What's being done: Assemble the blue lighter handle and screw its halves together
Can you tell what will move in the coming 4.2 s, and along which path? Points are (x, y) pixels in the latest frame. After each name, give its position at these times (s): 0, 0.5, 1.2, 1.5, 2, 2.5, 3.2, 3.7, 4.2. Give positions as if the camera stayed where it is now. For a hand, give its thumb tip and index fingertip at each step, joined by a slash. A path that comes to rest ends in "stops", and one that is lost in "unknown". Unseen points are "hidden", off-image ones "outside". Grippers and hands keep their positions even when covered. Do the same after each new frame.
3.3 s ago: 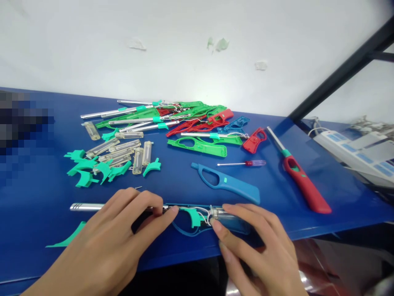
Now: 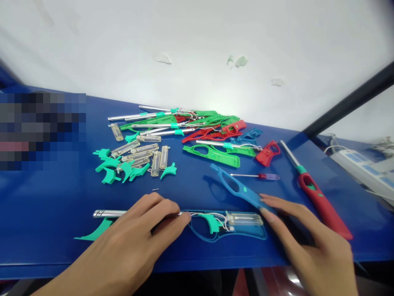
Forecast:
blue lighter body with metal nozzle: (197, 222) (197, 222) (194, 223) (193, 224) (191, 223) (189, 221) (190, 222) stops
blue handle cover half: (243, 191) (242, 216) (236, 223) (233, 224) (230, 224) (228, 222) (225, 223) (227, 224) (229, 225)
left hand: (142, 229)/(191, 220) (141, 229)/(193, 220) (151, 231)/(185, 215) (158, 229)/(185, 205) (156, 227)/(187, 207) (150, 225)/(189, 205) (147, 230)/(191, 215) (144, 231)/(194, 218) (151, 223)/(194, 218)
right hand: (266, 213)/(263, 206) (270, 228)/(266, 228) (267, 236)/(264, 238) (267, 233)/(260, 238) (266, 231)/(257, 237) (265, 229)/(249, 227) (256, 228)/(244, 223) (252, 232)/(244, 219) (251, 233)/(247, 222)

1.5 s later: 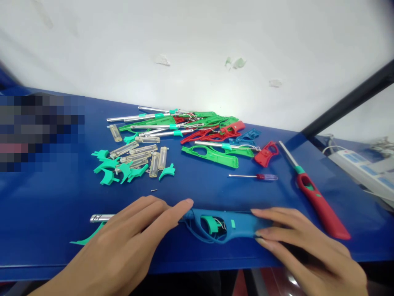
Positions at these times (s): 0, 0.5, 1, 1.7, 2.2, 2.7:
blue handle cover half: (231, 224) (227, 224) (225, 223) (223, 223) (224, 224) (227, 225)
left hand: (156, 230)/(183, 205) (154, 228)/(185, 208) (148, 226)/(187, 206) (145, 231)/(190, 215) (142, 233)/(192, 219) (149, 224)/(192, 219)
right hand: (264, 234)/(258, 239) (264, 232)/(255, 238) (263, 229)/(246, 228) (253, 229)/(241, 224) (250, 233)/(242, 220) (249, 234)/(245, 222)

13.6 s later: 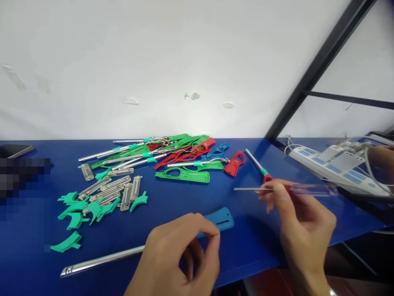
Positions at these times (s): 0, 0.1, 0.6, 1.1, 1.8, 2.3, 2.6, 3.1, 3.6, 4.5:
small screwdriver with purple handle: (291, 190) (291, 193) (289, 221) (286, 217) (284, 214) (286, 216) (286, 217) (288, 219) (293, 221) (289, 213)
tiny metal screw: (216, 235) (222, 236) (216, 220) (216, 221) (216, 221) (214, 221) (214, 221) (216, 222) (216, 224) hidden
right hand: (263, 188)/(261, 192) (276, 190)/(266, 196) (275, 216)/(264, 226) (273, 212)/(259, 223) (284, 211)/(261, 218) (291, 210)/(267, 220) (292, 211)/(267, 222) (291, 212)/(269, 227) (286, 217)/(265, 227) (273, 207)/(259, 203)

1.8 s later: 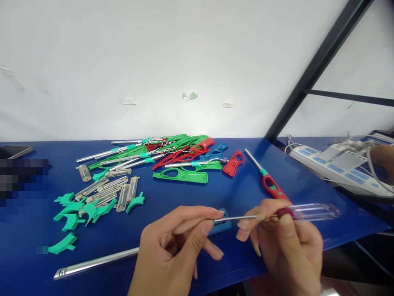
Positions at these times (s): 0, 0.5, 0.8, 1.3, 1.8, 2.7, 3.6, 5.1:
small screwdriver with purple handle: (281, 215) (284, 217) (284, 218) (286, 220) (291, 222) (286, 213) (245, 197) (250, 214)
right hand: (279, 212)/(255, 219) (286, 212)/(261, 222) (287, 212)/(261, 224) (286, 213)/(263, 229) (281, 218)/(259, 229) (268, 208)/(254, 204) (234, 196)/(228, 202) (248, 218)/(285, 199)

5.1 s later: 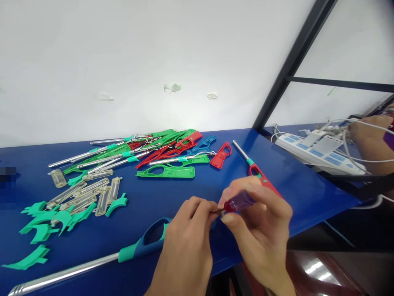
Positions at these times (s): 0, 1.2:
small screwdriver with purple handle: (233, 205) (224, 205)
right hand: (227, 210)/(254, 188) (223, 204)/(230, 201)

